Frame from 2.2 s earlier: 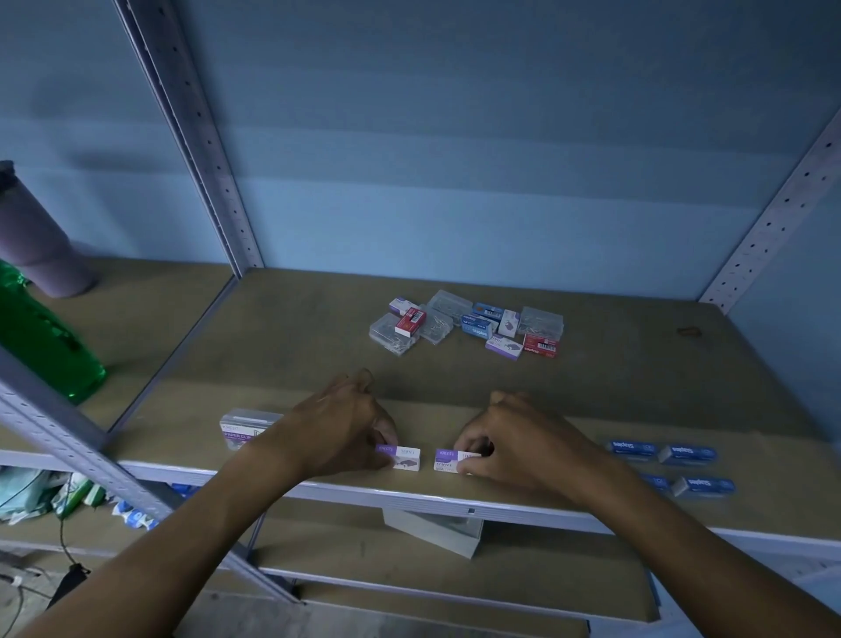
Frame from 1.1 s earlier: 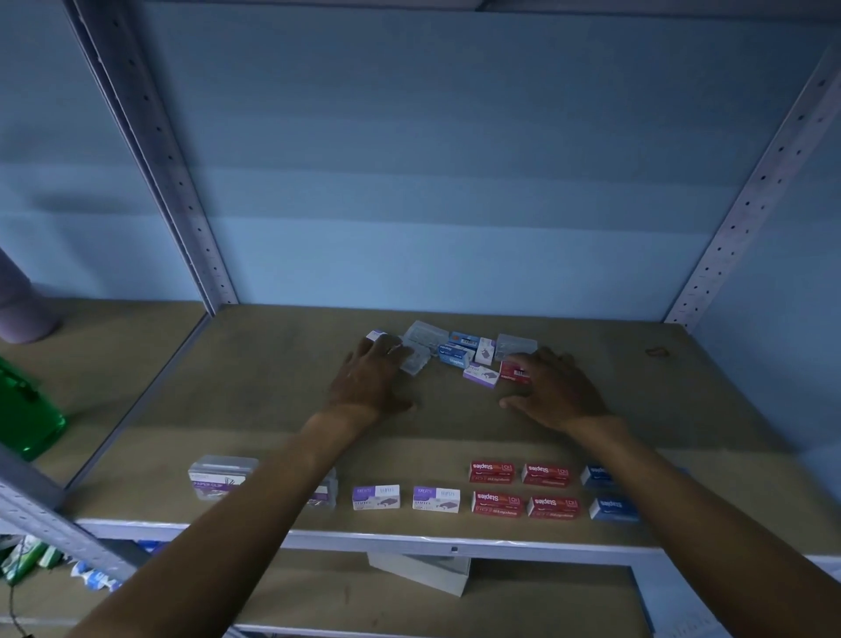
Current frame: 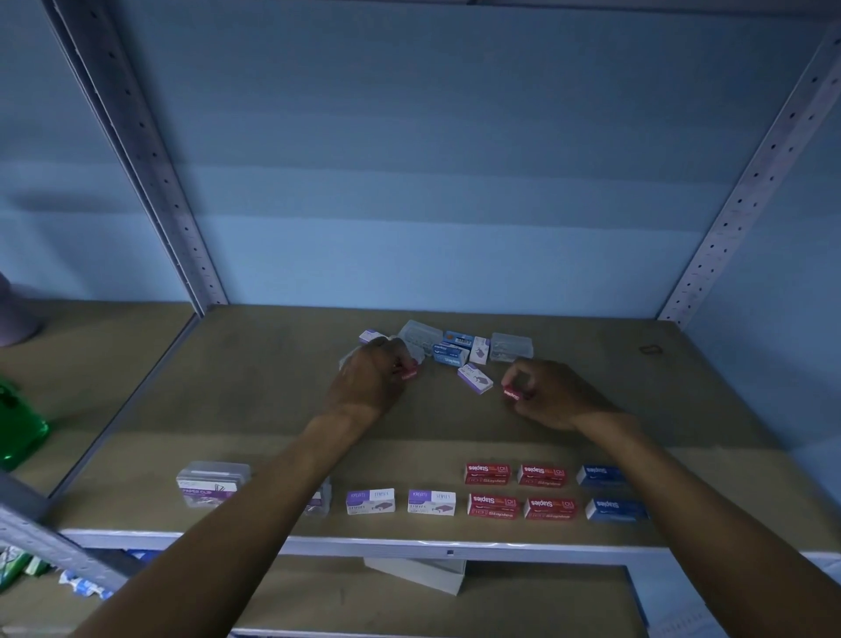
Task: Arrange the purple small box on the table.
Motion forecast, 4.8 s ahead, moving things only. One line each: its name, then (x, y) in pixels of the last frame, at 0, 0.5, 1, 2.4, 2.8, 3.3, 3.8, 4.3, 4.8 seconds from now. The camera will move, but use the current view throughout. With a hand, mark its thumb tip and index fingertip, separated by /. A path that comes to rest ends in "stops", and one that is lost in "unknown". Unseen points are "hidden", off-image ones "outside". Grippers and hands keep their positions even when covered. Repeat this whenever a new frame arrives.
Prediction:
red staples box: (409, 374) (429, 418) (442, 418) (483, 441) stops
red staples box: (513, 391) (515, 421) (491, 422) (534, 448) stops
blue staples box: (449, 354) (449, 354) (449, 354) (449, 354) (449, 354) (449, 354) (449, 354) (450, 354) (411, 372)
left hand: (405, 375)/(408, 370) (423, 418)/(436, 413) (429, 420)/(439, 415) (477, 443)/(474, 433) (481, 445)/(484, 440) (448, 396)/(454, 380) (434, 369)/(440, 349) (445, 353)/(444, 345) (408, 372)/(401, 369)
right hand: (514, 402)/(504, 390) (512, 425)/(503, 416) (490, 425)/(482, 417) (538, 450)/(528, 440) (538, 451)/(529, 441) (529, 408)/(524, 405) (508, 380)/(503, 382) (476, 341)/(472, 329) (463, 344)/(470, 347)

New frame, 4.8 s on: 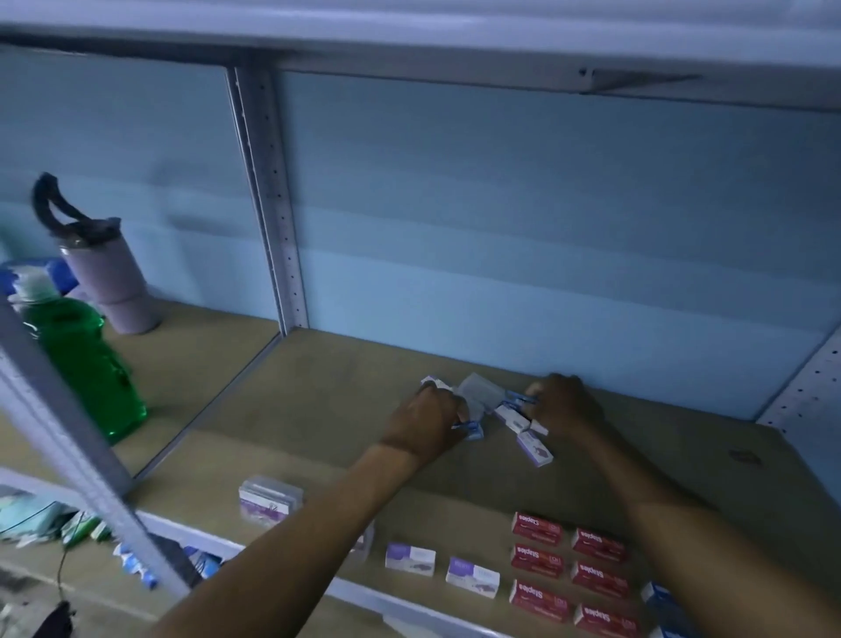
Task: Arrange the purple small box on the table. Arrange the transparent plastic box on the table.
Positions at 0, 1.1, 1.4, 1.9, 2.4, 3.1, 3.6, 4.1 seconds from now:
blue staples box: (469, 429) (438, 470) (441, 471) (520, 462) (678, 541) (682, 568) (665, 564) (665, 564)
blue staples box: (522, 399) (494, 477) (493, 474) (570, 476) (740, 565) (730, 579) stops
left hand: (467, 429)/(459, 424) (433, 440)/(438, 442) (434, 458)/(440, 451) (518, 456)/(516, 455) (671, 539)/(669, 530) (685, 569)/(676, 554) (548, 457)/(543, 442) (450, 438)/(435, 408)
right hand: (526, 409)/(533, 414) (508, 469)/(502, 456) (493, 485)/(486, 465) (575, 484)/(565, 464) (756, 580)/(741, 558) (739, 593)/(721, 567) (638, 499)/(629, 467) (575, 461)/(573, 406)

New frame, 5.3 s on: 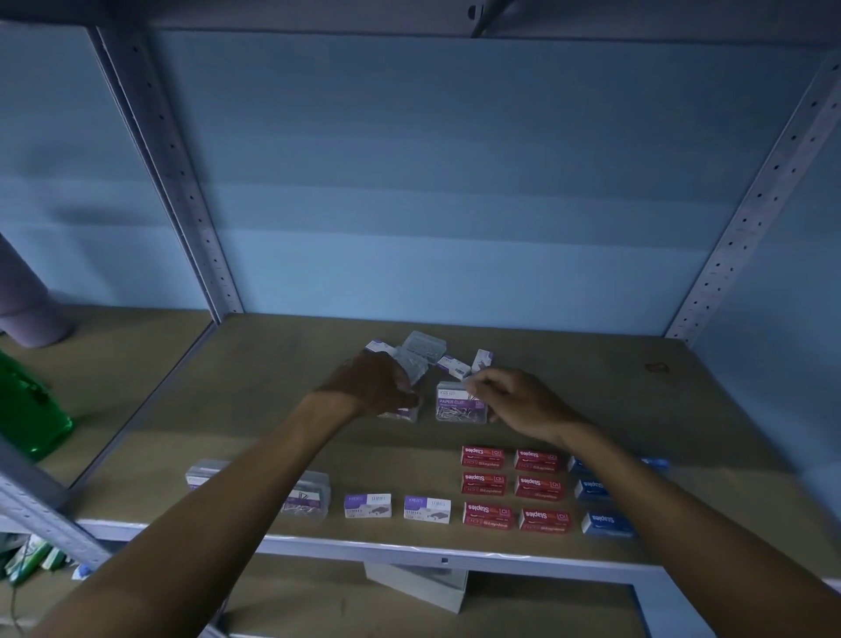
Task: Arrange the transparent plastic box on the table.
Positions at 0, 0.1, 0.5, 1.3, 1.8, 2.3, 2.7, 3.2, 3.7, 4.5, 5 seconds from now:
transparent plastic clip box: (401, 409) (397, 413) (395, 410) (298, 405) (239, 432) (228, 426) stops
transparent plastic clip box: (460, 403) (455, 409) (455, 414) (378, 413) (318, 441) stops
small purple and white box: (453, 366) (453, 366) (453, 366) (453, 366) (453, 366) (453, 366) (453, 366) (458, 369) (452, 375) (416, 408) (404, 413)
small purple and white box: (478, 389) (478, 389) (478, 389) (478, 389) (478, 389) (478, 389) (477, 388) (477, 387) (476, 391) (465, 413) (454, 417)
left hand: (416, 398)/(406, 393) (418, 394)/(400, 375) (419, 395)/(410, 375) (294, 410)/(304, 388) (238, 436)/(254, 416) (263, 420)/(275, 396) (375, 393)/(382, 372) (445, 378)/(456, 359) (442, 376)/(449, 365) (409, 400)/(411, 404) (397, 415)/(397, 407)
right hand: (472, 381)/(464, 391) (466, 392)/(459, 396) (461, 405)/(459, 390) (384, 411)/(381, 395) (316, 439)/(318, 422) (325, 428)/(327, 412) (458, 398)/(451, 392) (472, 398)/(485, 392) (473, 395)/(483, 385) (467, 415)/(466, 405) (452, 416)/(452, 410)

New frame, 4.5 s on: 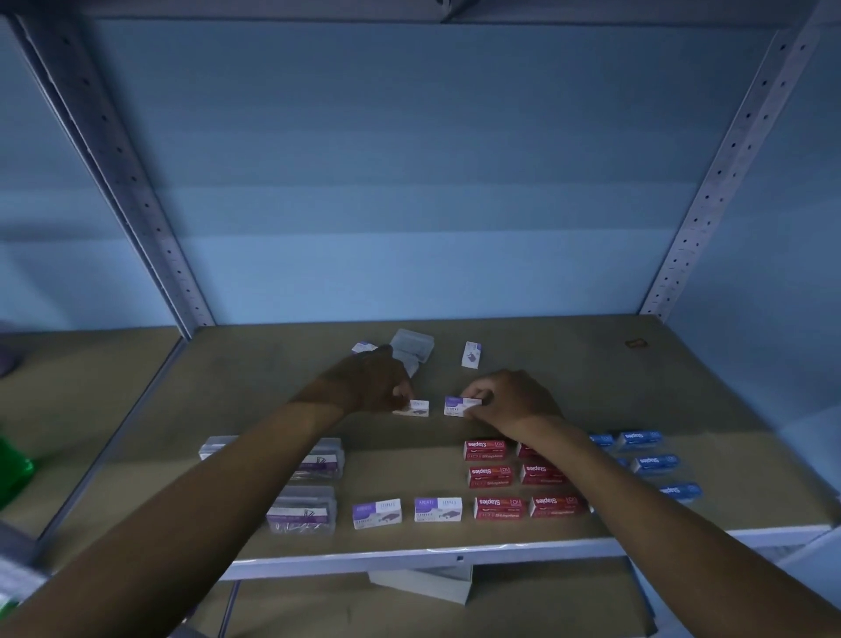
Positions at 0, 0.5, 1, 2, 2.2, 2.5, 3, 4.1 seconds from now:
small purple and white box: (413, 408) (402, 415) (385, 453) (382, 476) stops
small purple and white box: (461, 406) (451, 413) (439, 453) (440, 474) stops
small purple and white box: (364, 349) (364, 349) (364, 349) (364, 349) (364, 349) (370, 354) (361, 365) (383, 417)
small purple and white box: (472, 355) (472, 355) (472, 355) (472, 355) (472, 355) (472, 355) (468, 371) (466, 393)
left hand: (407, 400)/(408, 404) (397, 417)/(396, 409) (385, 451)/(388, 440) (373, 398)/(377, 389) (353, 366)/(367, 351) (356, 360)/(368, 338) (356, 360)/(359, 352) (373, 421)/(377, 411)
right hand: (465, 409)/(463, 399) (451, 412)/(451, 406) (439, 454)/(439, 443) (451, 409)/(452, 391) (458, 402)/(462, 360) (450, 395)/(468, 337) (454, 394)/(464, 373) (464, 402)/(459, 387)

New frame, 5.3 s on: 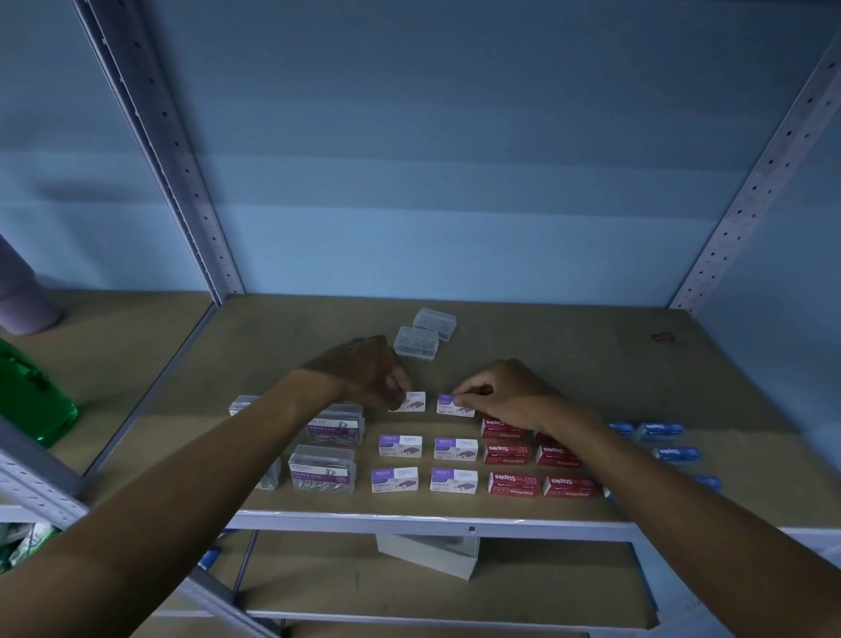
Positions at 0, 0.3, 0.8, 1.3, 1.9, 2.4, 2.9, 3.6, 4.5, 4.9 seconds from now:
small purple and white box: (410, 401) (406, 401) (406, 405) (403, 419) stops
transparent plastic clip box: (417, 342) (417, 342) (417, 342) (417, 342) (417, 342) (417, 342) (409, 351) (404, 340) (401, 349) (400, 350)
transparent plastic clip box: (435, 322) (435, 322) (435, 322) (435, 322) (435, 322) (435, 322) (448, 336) (463, 346) (470, 339) (460, 350)
left hand: (400, 404)/(408, 396) (396, 365)/(394, 375) (405, 404)/(407, 397) (403, 415)/(404, 407) (394, 368)/(402, 336) (395, 382)/(412, 327) (408, 378)/(400, 344) (392, 340)/(395, 333) stops
right hand: (455, 396)/(451, 393) (466, 381)/(460, 385) (461, 403)/(457, 397) (458, 416)/(455, 409) (464, 373)/(455, 347) (454, 378)/(442, 321) (458, 363)/(465, 344) (477, 344)/(476, 351) (475, 347)/(466, 318) (452, 357)/(441, 303)

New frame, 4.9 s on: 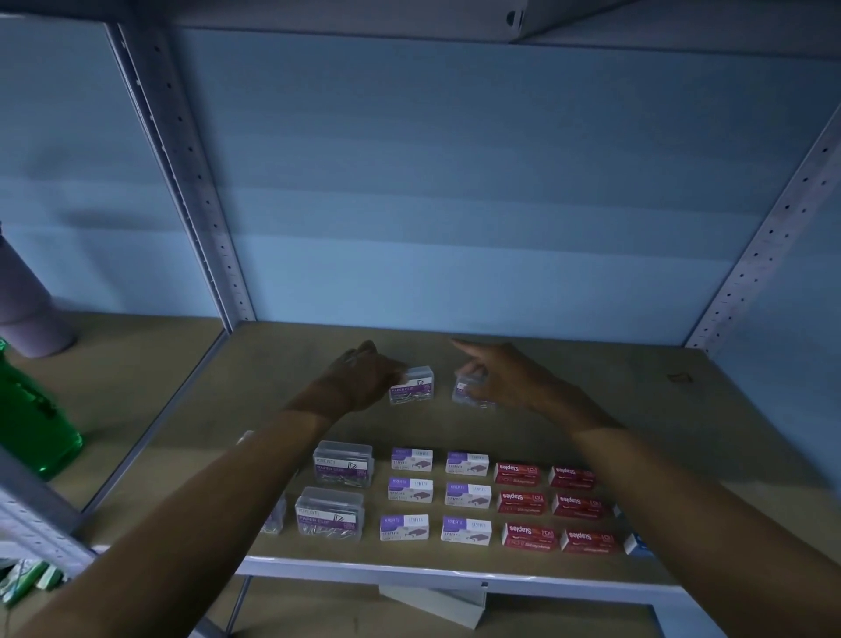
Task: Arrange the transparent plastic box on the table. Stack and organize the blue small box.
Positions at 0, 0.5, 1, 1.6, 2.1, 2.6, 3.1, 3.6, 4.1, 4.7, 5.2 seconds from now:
transparent plastic clip box: (411, 385) (412, 382) (366, 390) (296, 416) stops
transparent plastic clip box: (473, 388) (476, 387) (438, 395) (354, 421) stops
blue staples box: (637, 545) (637, 545) (637, 545) (637, 545) (637, 545) (637, 545) (637, 545) (648, 542) (651, 542) (668, 545) (676, 548)
left hand: (400, 375)/(410, 367) (408, 394)/(402, 366) (355, 396)/(358, 377) (279, 414)/(293, 402) (293, 401)/(300, 374) (523, 492)/(525, 462) (654, 552)/(636, 524) (663, 555)/(641, 527) (657, 550)/(636, 525) (673, 552)/(644, 525) (670, 502)/(649, 481)
right hand: (464, 394)/(454, 338) (488, 401)/(481, 372) (445, 399)/(444, 386) (359, 424)/(362, 412) (380, 414)/(382, 386) (568, 493)/(556, 462) (700, 557)/(690, 524) (719, 567)/(701, 530) (723, 555)/(703, 531) (719, 564)/(695, 528) (712, 510)/(688, 489)

